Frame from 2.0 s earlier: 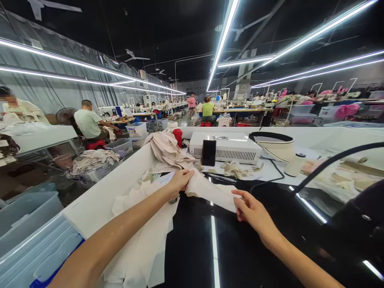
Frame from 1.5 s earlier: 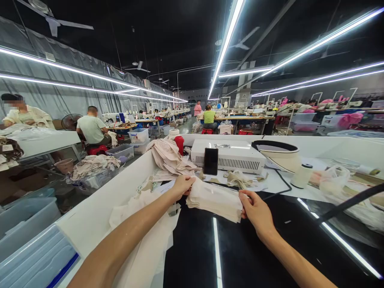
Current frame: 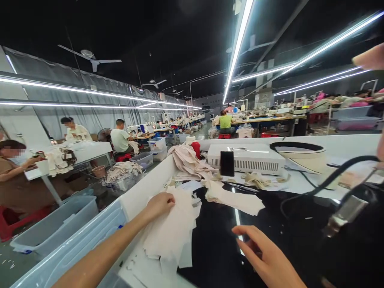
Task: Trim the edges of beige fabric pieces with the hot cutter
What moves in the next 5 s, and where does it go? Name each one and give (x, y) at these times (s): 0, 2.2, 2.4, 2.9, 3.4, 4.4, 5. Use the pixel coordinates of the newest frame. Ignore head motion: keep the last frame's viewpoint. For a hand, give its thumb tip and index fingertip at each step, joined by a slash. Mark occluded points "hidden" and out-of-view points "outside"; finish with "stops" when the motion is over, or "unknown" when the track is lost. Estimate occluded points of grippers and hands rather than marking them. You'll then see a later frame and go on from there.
beige fabric piece: (172, 224) (216, 256) (223, 231) (230, 249) (232, 247) (232, 249) (233, 251)
black corded hot cutter: (351, 218) (351, 218) (351, 218) (351, 218) (351, 218) (367, 252) (363, 245)
left hand: (178, 205)/(173, 205) (230, 231)/(220, 235) (239, 229)/(233, 231) outside/(256, 275) outside/(260, 285) outside outside
right hand: (236, 238)/(231, 234) (223, 266)/(236, 278) (241, 242)/(241, 253) (283, 248)/(250, 231) (364, 284)/outside (310, 244)/(326, 236) (316, 250)/(328, 229)

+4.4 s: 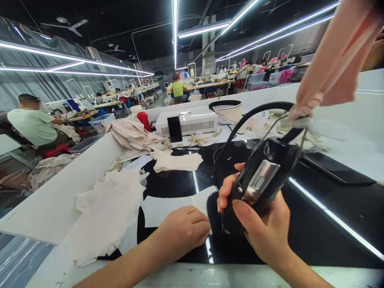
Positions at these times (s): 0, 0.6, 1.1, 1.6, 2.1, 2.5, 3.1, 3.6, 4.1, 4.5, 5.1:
black corded hot cutter: (261, 182) (254, 178) (255, 179) (253, 181) (255, 180) (250, 180) (244, 178) (246, 178) (242, 179) (243, 180) (257, 191)
left hand: (209, 227)/(207, 236) (216, 238)/(210, 235) (212, 225)/(208, 234) (213, 226)/(210, 235) (206, 229)/(212, 230) (211, 235)/(209, 226) (211, 237)/(208, 228) (210, 235)/(208, 230) (210, 233)/(210, 229) (209, 233)/(209, 230) (208, 238)/(213, 232)
right hand: (226, 191)/(238, 175) (229, 195)/(239, 171) (231, 197)/(238, 176) (227, 195)/(237, 172) (224, 194)/(237, 174) (225, 195)/(238, 173) (229, 193)/(240, 171) (228, 188)/(240, 169) (225, 189)/(235, 171) (224, 190)/(236, 171) (226, 200)/(238, 181)

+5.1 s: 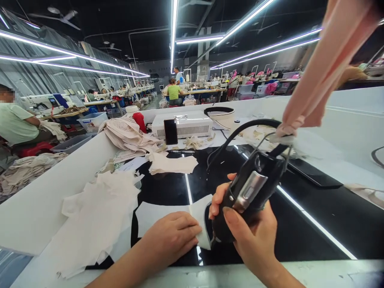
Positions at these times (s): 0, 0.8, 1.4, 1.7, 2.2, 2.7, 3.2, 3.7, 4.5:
beige fabric piece: (177, 216) (177, 231) (178, 230) (177, 228) (177, 229) (176, 230) (177, 230) (182, 231) (182, 232)
black corded hot cutter: (250, 193) (271, 171) (269, 171) (272, 171) (271, 172) (275, 173) (269, 177) (280, 182) (257, 175)
left hand: (201, 239)/(205, 234) (225, 239)/(227, 226) (223, 234)/(224, 224) (219, 233)/(222, 223) (221, 233)/(223, 224) (218, 234)/(222, 224) (218, 232)/(221, 223) (213, 236)/(214, 228) (212, 236)/(215, 227)
right hand: (221, 202)/(231, 184) (240, 176)/(254, 175) (238, 177)/(251, 177) (240, 176)/(252, 173) (240, 177)/(253, 174) (242, 176)/(254, 175) (241, 182)/(255, 178) (243, 187)/(257, 186) (227, 178)/(237, 176)

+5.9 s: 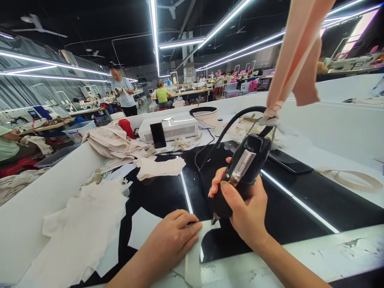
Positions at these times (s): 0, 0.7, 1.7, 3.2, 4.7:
beige fabric piece: (172, 238) (171, 237) (178, 226) (183, 221) (184, 225)
black corded hot cutter: (243, 172) (248, 174) (253, 184) (259, 181) (240, 180)
left hand: (198, 233)/(204, 227) (197, 234)/(204, 227) (184, 237)/(199, 227) outside/(214, 232) outside/(214, 245)
right hand: (214, 179)/(224, 174) (218, 181)/(229, 175) (220, 193)/(229, 187) (223, 189)/(236, 177) (211, 187)/(223, 179)

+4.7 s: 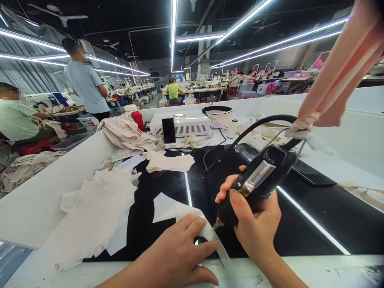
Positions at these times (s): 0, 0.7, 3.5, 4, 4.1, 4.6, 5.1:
beige fabric piece: (189, 219) (186, 222) hidden hidden hidden (208, 239) (201, 233)
black corded hot cutter: (257, 182) (255, 181) (281, 182) (274, 184) (273, 184) (314, 191) (319, 190)
left hand: outside/(218, 243) outside/(210, 240) unknown
right hand: (224, 186)/(237, 180) (222, 185)/(234, 183) (249, 200)/(276, 190) (239, 198)/(269, 190) (240, 197)/(269, 190) (259, 192)/(278, 189) (272, 193)/(281, 179)

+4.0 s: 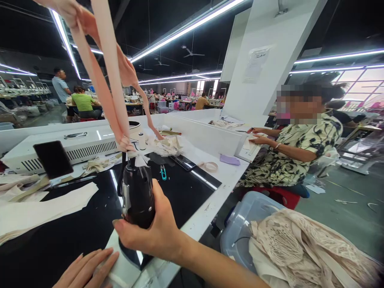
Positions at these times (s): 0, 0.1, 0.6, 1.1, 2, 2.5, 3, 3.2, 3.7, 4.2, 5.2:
beige fabric piece: hidden hidden (111, 287) outside outside outside outside outside outside outside outside
black corded hot cutter: (138, 195) (138, 195) (155, 191) (152, 191) (153, 198) (152, 201) (144, 205) (140, 201) (139, 196) (135, 194) (133, 199)
right hand: (103, 229)/(135, 202) (107, 226)/(135, 202) (124, 211)/(141, 198) (125, 209)/(142, 189) (121, 221)/(139, 197) (119, 230)/(135, 201) (115, 231)/(132, 202) (113, 222)/(133, 197) (110, 218)/(130, 195) (110, 212)/(128, 192) (102, 223)/(126, 197)

